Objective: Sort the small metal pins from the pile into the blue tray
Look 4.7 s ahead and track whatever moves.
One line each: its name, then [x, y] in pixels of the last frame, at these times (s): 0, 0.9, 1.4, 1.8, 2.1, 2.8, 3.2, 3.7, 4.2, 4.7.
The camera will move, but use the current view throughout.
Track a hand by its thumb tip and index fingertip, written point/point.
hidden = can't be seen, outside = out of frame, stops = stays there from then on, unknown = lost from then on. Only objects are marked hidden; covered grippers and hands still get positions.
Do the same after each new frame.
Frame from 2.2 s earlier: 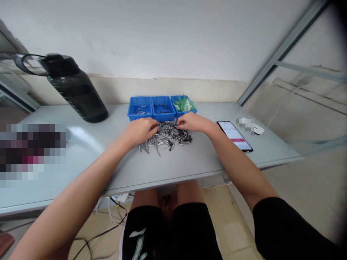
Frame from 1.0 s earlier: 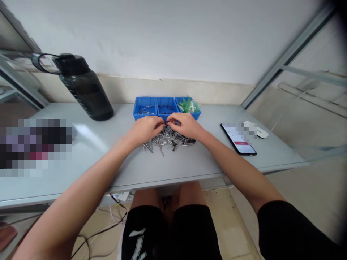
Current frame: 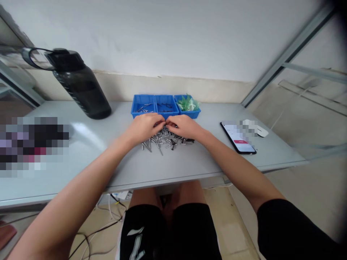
left hand: [163, 124]/[163, 125] [165, 128]/[164, 129] [160, 127]/[161, 129] [160, 127]/[159, 130] [160, 126]/[159, 129] [163, 122]/[164, 123] [164, 120]/[165, 120] [163, 121]/[163, 121] [164, 123]/[165, 120] [163, 119]/[165, 118]
right hand: [168, 127]/[167, 128] [170, 128]/[171, 130] [170, 125]/[169, 126] [168, 126]/[167, 126] [168, 125]/[167, 125] [170, 120]/[168, 119] [168, 123]/[167, 123] [167, 122]/[165, 118] [170, 119]/[169, 120] [169, 120]/[169, 121]

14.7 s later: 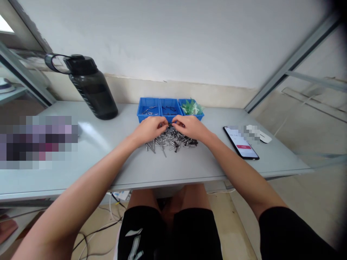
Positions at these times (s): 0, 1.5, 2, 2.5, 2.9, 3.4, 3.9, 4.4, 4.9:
left hand: [166, 126]/[167, 128] [168, 123]/[168, 123] [165, 121]/[165, 120] [169, 123]/[171, 123] stops

